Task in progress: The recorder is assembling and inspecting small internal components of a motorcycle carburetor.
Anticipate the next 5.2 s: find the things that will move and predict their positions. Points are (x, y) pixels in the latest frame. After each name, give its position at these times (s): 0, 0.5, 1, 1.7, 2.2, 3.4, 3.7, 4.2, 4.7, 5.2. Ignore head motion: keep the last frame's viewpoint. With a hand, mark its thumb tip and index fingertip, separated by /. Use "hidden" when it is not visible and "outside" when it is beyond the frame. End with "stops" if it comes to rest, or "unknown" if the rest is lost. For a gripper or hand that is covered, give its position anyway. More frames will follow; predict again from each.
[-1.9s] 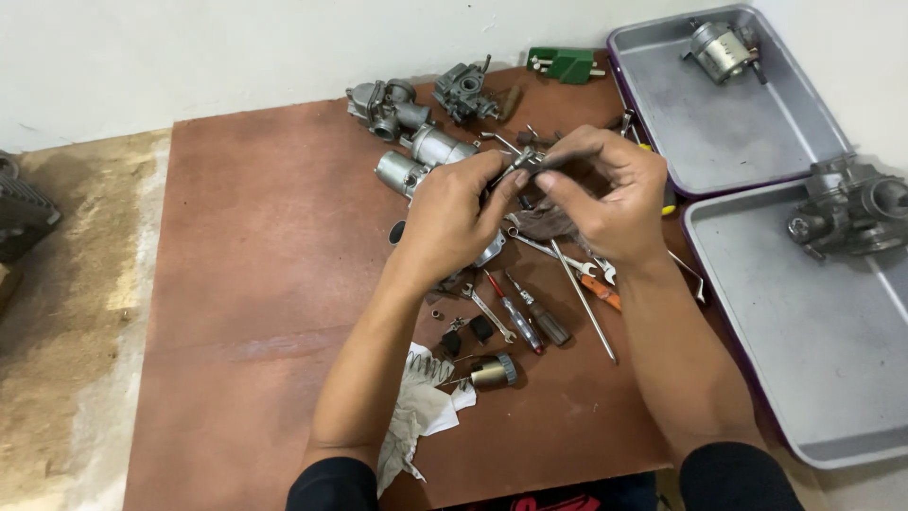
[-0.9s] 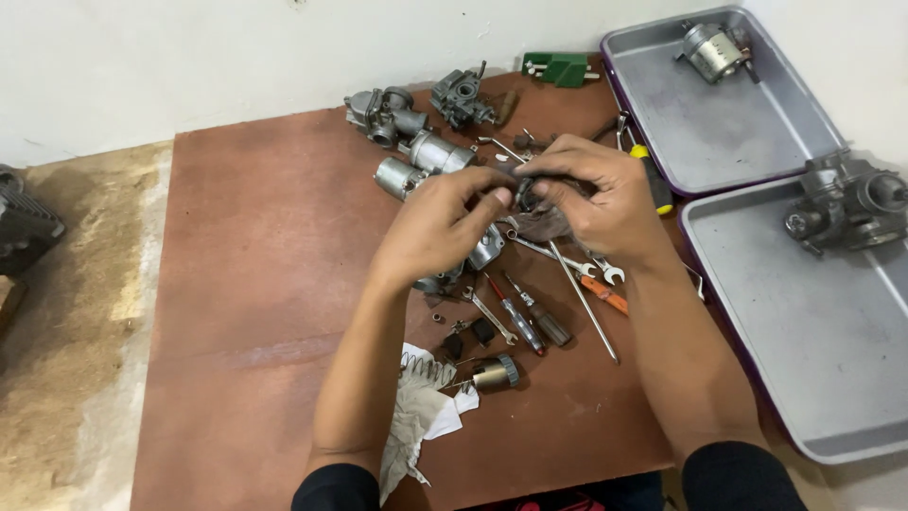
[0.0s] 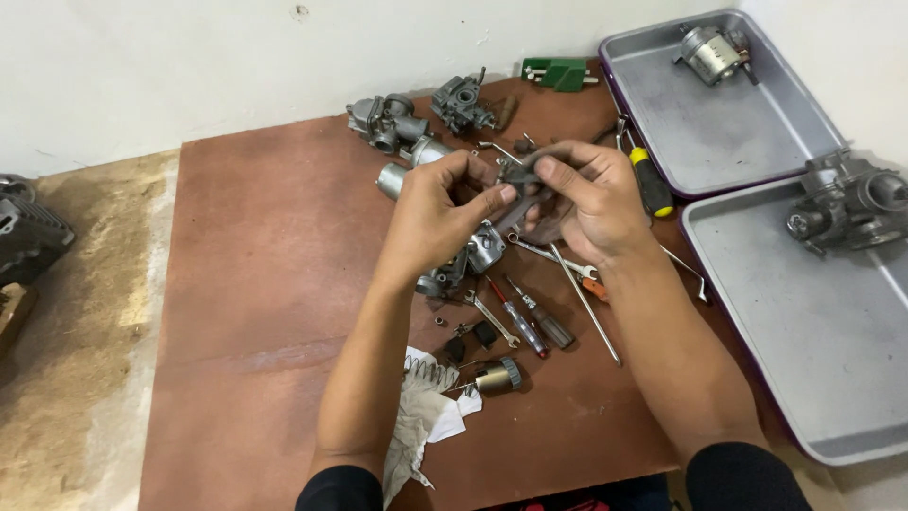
small metal carburetor jet pin: (502, 169) (499, 167) (498, 170) (509, 181) (525, 172) (520, 188) (518, 193) stops
dark gray sandpaper strip: (522, 185) (515, 191) (509, 193) (509, 219) (510, 197) (517, 226) (523, 230) (530, 225) (530, 207) (529, 221)
left hand: (512, 197)/(496, 192) (506, 193)/(491, 188) (508, 198)/(491, 191) (504, 206)/(496, 198) (504, 219)/(479, 140) (519, 192)/(517, 209) (503, 179)/(485, 230) (509, 194)/(506, 220) (506, 186)/(490, 231) (510, 191)/(484, 240)
right hand: (541, 165)/(540, 163) (535, 178)/(527, 158) (523, 192)/(507, 168) (515, 193)/(514, 178) (519, 174)/(524, 168) (533, 199)/(532, 194) (533, 197)/(531, 197) (525, 204)/(528, 200) (525, 194)/(533, 186) (529, 199)/(535, 196)

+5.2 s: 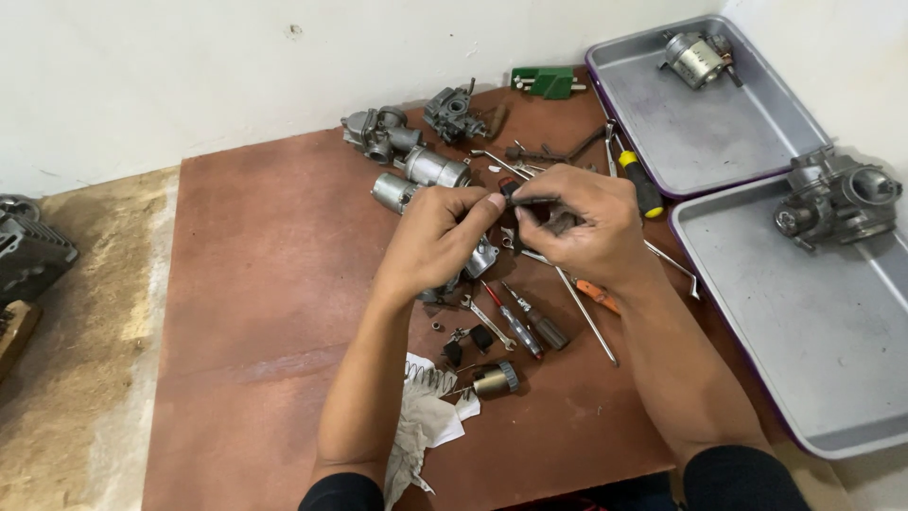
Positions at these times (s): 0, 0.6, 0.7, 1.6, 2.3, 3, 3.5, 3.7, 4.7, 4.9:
small metal carburetor jet pin: (509, 202) (516, 199) (512, 203) (516, 203) (510, 216) (510, 213) (510, 211) (505, 217) stops
left hand: (496, 198)/(472, 247) (496, 210)/(495, 206) (503, 220)/(505, 197) (499, 210)/(485, 226) (509, 239)/(491, 226) (485, 205)/(457, 259) (504, 220)/(477, 250) (504, 237)/(473, 244) (501, 237)/(503, 209) (497, 226)/(502, 214)
right hand: (514, 205)/(520, 202) (522, 204)/(525, 201) (522, 210)/(522, 204) (519, 210)/(523, 205) (520, 225)/(522, 212) (502, 228)/(499, 219) (513, 219)/(518, 213) (510, 223)/(514, 220) (519, 226)/(523, 222) (518, 228)/(518, 224)

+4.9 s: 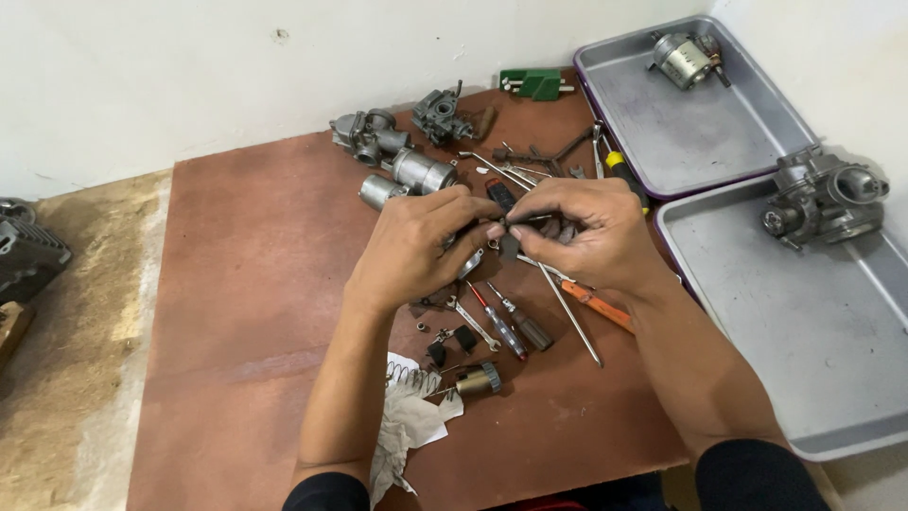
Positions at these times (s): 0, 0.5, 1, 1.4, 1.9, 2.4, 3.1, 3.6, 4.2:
small metal carburetor jet pin: (504, 221) (498, 226) hidden hidden hidden (453, 172) hidden hidden hidden
dark gray sandpaper strip: (508, 246) (503, 247) (503, 246) (497, 250) (496, 251) (486, 235) (510, 225) (531, 230) (528, 222)
left hand: (492, 228)/(496, 215) (494, 240)/(493, 222) (496, 229)/(496, 228) (492, 225)/(473, 245) (496, 226)/(461, 254) (459, 194)/(450, 226) (492, 219)/(469, 233) (503, 218)/(480, 237) (496, 207)/(470, 226)
right hand: (512, 230)/(513, 225) (509, 229)/(509, 226) (510, 232)/(513, 227) (513, 234)/(508, 224) (508, 232)/(502, 225) (506, 228)/(505, 217) (505, 229)/(500, 214) (505, 217)/(515, 223) (504, 214)/(503, 201)

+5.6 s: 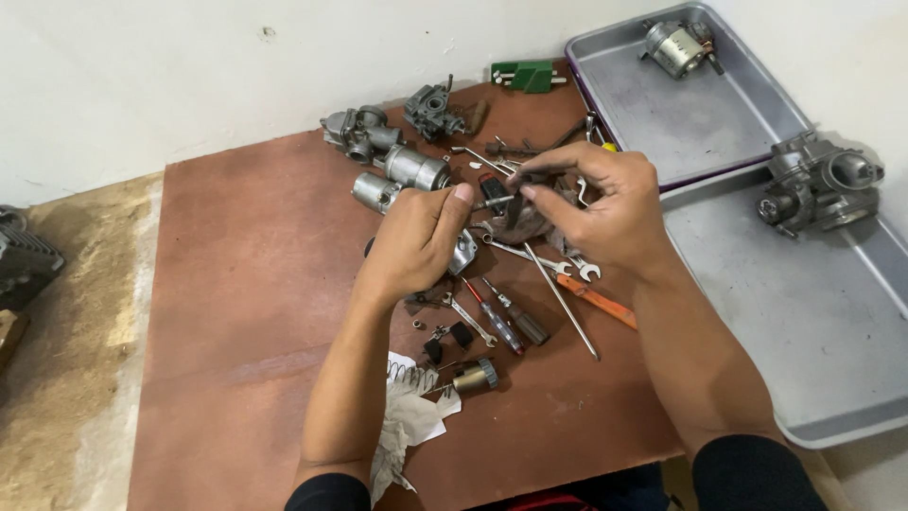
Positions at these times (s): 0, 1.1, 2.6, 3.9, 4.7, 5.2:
small metal carburetor jet pin: (492, 203) (490, 194) (472, 174) hidden hidden hidden
dark gray sandpaper strip: (514, 203) (511, 160) (486, 185) (489, 191) (498, 216) (509, 240)
left hand: (462, 190)/(448, 239) (455, 182)/(447, 233) (462, 174)/(468, 213) (466, 188)/(465, 239) (479, 199)/(470, 231) (485, 207)/(474, 229)
right hand: (528, 196)/(526, 174) (519, 183)/(522, 167) (493, 189)/(495, 183) (490, 197)/(487, 185) (492, 195)/(494, 190) (484, 210)/(492, 200)

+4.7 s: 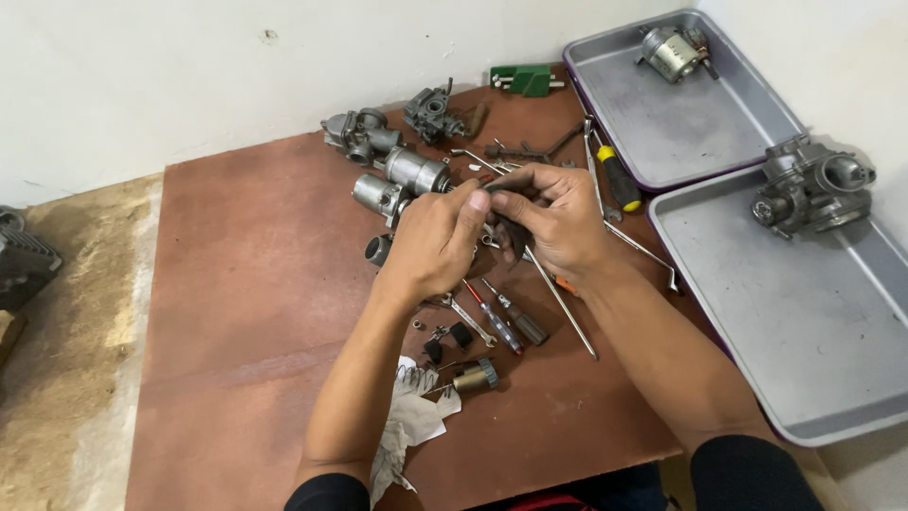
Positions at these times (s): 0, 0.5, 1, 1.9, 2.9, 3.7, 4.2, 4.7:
small metal carburetor jet pin: hidden hidden hidden (491, 202) (503, 179) (500, 195) (493, 215) (493, 217)
dark gray sandpaper strip: (499, 213) (511, 236) (512, 237) (507, 220) (513, 219) (526, 225) (533, 238) (527, 233)
left hand: (483, 195)/(473, 227) (488, 202)/(477, 225) (499, 215)/(481, 223) (477, 194)/(467, 229) (485, 190)/(492, 191) (494, 204)/(496, 195) (491, 236)/(482, 215) (489, 234)/(478, 217)
right hand: (495, 192)/(496, 188) (486, 207)/(494, 198) (484, 206)/(494, 197) (504, 212)/(505, 194) (494, 191)/(500, 169) (505, 202)/(508, 182) (502, 213)/(507, 195) (502, 217)/(511, 204)

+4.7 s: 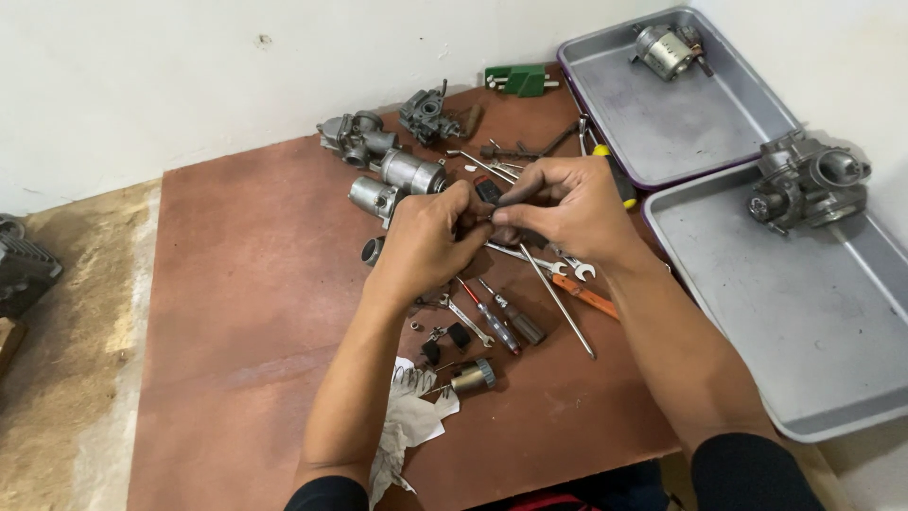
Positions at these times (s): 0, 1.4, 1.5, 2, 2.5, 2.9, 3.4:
small metal carburetor jet pin: (490, 216) (492, 203) (491, 203) (498, 187) (491, 191) (495, 197) (497, 203)
dark gray sandpaper strip: (524, 231) (499, 210) (499, 211) (509, 190) (504, 192) (511, 209) (523, 227)
left hand: (486, 232)/(474, 216) (489, 226)/(479, 207) (489, 225)/(479, 203) (497, 205)/(494, 175) (487, 208)/(485, 189) (494, 215)/(489, 190) (489, 214)/(490, 199)
right hand: (498, 216)/(507, 202) (498, 216)/(501, 201) (499, 214)/(500, 199) (502, 196)/(501, 181) (499, 198)/(501, 188) (506, 201)/(507, 188) (511, 202)/(510, 188)

